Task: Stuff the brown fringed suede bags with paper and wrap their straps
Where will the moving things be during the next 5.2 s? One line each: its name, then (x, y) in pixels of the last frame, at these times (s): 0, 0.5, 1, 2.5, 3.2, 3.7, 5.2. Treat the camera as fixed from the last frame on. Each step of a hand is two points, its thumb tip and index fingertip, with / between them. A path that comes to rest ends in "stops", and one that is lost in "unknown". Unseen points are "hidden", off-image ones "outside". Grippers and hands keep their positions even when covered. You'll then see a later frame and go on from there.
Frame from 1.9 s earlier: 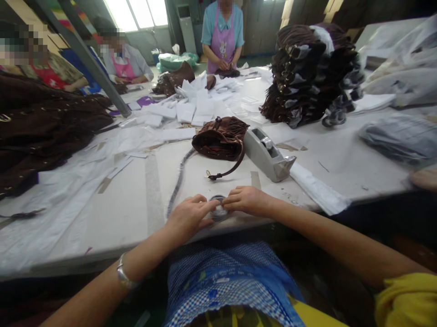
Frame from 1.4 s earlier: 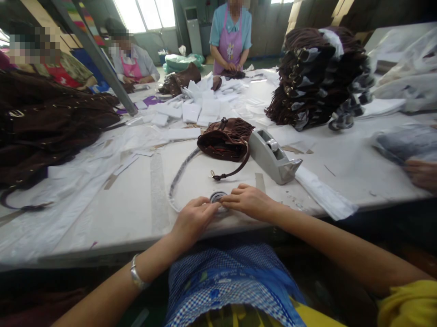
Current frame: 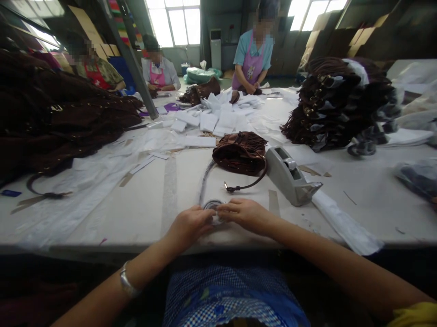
brown fringed suede bag: (240, 153) (237, 154) (233, 156) (231, 164) (223, 168) (219, 170) (218, 172)
small paper strip: (274, 203) (274, 203) (274, 203) (274, 203) (274, 203) (267, 210) (190, 205)
left hand: (212, 226)/(215, 218) (207, 217)/(207, 213) (203, 212)/(207, 202) (196, 207)/(203, 206) unknown
right hand: (226, 220)/(218, 219) (221, 212)/(211, 210) (216, 206)/(208, 204) (213, 222)/(206, 212) (277, 209)/(261, 207) (277, 201)/(272, 203) (189, 216)/(192, 216)

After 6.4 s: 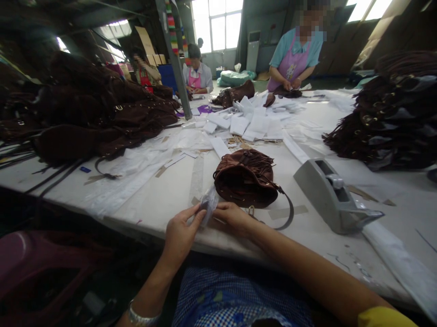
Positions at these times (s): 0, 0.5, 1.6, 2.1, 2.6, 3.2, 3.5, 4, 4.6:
small paper strip: (210, 208) (202, 210) (207, 220) (200, 220) (191, 219) (194, 213) (194, 212) (208, 212) (210, 216)
left hand: (203, 212)/(200, 204) (199, 210)/(197, 203) (200, 217)/(199, 213) (201, 223)/(196, 218) (192, 219)/(191, 218) (192, 223)/(196, 210) (195, 228)/(197, 209) (208, 215)/(201, 208) (210, 220)/(201, 211)
right hand: (208, 211)/(205, 214) (205, 214)/(199, 208) (207, 222)/(204, 216) (205, 219)/(208, 222) (196, 220)/(205, 217) (193, 211)/(202, 213) (196, 212)/(201, 212) (211, 213)/(213, 210) (365, 198)/(357, 202)

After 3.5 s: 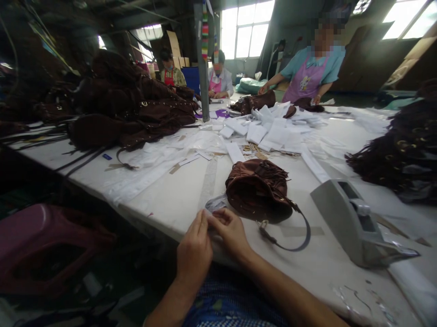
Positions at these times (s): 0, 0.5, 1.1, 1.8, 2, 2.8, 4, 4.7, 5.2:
small paper strip: (208, 214) (214, 216) (215, 220) (214, 218) (220, 219) (222, 221) (218, 221) (213, 219) (213, 218)
piece of clear tape: hidden hidden hidden (410, 265) (408, 264) (223, 223) (219, 221) hidden hidden
left hand: (206, 230)/(209, 212) (221, 220)/(213, 212) (220, 225)/(211, 214) (219, 224)/(210, 214) (221, 222)/(213, 214) (222, 228)/(217, 218) (218, 227)/(215, 218) (216, 225)/(212, 214) (216, 222)/(210, 212)
right hand: (210, 215)/(213, 216) (226, 218)/(226, 216) (400, 232)/(388, 236) (423, 269)/(409, 271) (406, 267)/(401, 267) (222, 224)/(226, 236) (223, 224)/(224, 233) (219, 220)/(216, 227) (226, 228)/(221, 229)

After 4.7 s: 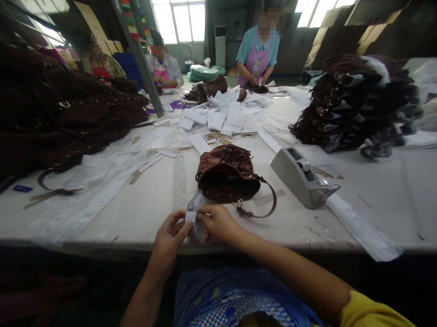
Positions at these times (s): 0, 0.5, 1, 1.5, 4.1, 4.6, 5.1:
small paper strip: (190, 217) (191, 216) (160, 199) stops
clear plastic sleeve: hidden hidden hidden hidden (60, 173) (161, 207) (167, 209)
left hand: (193, 222)/(188, 213) (192, 219)/(185, 211) (223, 217)/(228, 201) (208, 230)/(210, 231) (60, 165)/(63, 168) (158, 212)/(155, 208) (178, 213)/(180, 211)
right hand: (196, 216)/(194, 224) (204, 221)/(200, 224) (248, 220)/(237, 220) (214, 231)/(209, 220) unknown

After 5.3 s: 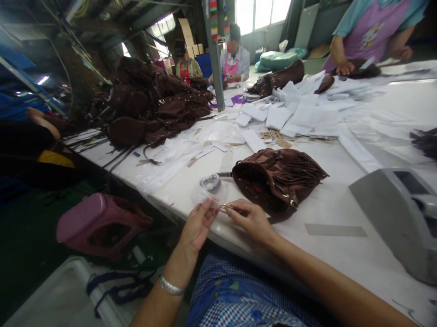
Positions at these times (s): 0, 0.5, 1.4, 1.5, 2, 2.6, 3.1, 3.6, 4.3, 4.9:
clear plastic sleeve: (208, 197) (210, 198) (215, 198) (215, 198) (214, 202) (214, 208) (219, 202) (218, 200) stops
left hand: (210, 200)/(210, 200) (213, 200)/(210, 198) (222, 200)/(220, 199) (226, 201)/(224, 199) (224, 201)/(222, 199) (226, 207)/(226, 204) (228, 207)/(229, 207) (225, 202)/(230, 206) (226, 204)/(227, 205) (234, 210)/(238, 211)
right hand: (227, 210)/(223, 209) (230, 207)/(227, 207) (232, 207)/(230, 207) (233, 207)/(230, 206) (232, 210)/(230, 203) (231, 213)/(232, 203) (235, 208)/(233, 198) (232, 209)/(230, 193) (234, 214)/(230, 195) (238, 209)/(227, 195)

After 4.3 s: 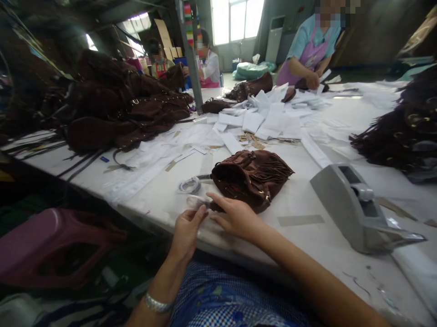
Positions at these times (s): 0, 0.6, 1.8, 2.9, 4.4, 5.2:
brown fringed suede bag: (251, 178) (251, 177) (248, 178) (249, 180) (241, 189) (245, 190)
clear plastic sleeve: (196, 203) (194, 203) (194, 208) (210, 210) (181, 215) (215, 252)
left hand: (205, 206)/(207, 207) (213, 211)/(217, 211) (214, 209)/(212, 204) (214, 212)/(215, 207) (165, 214)/(160, 197) (214, 234)/(219, 232)
right hand: (214, 215)/(209, 196) (217, 210)/(206, 197) (233, 207)/(222, 195) (242, 213)/(237, 207) (200, 225)/(201, 230) (228, 257)/(223, 254)

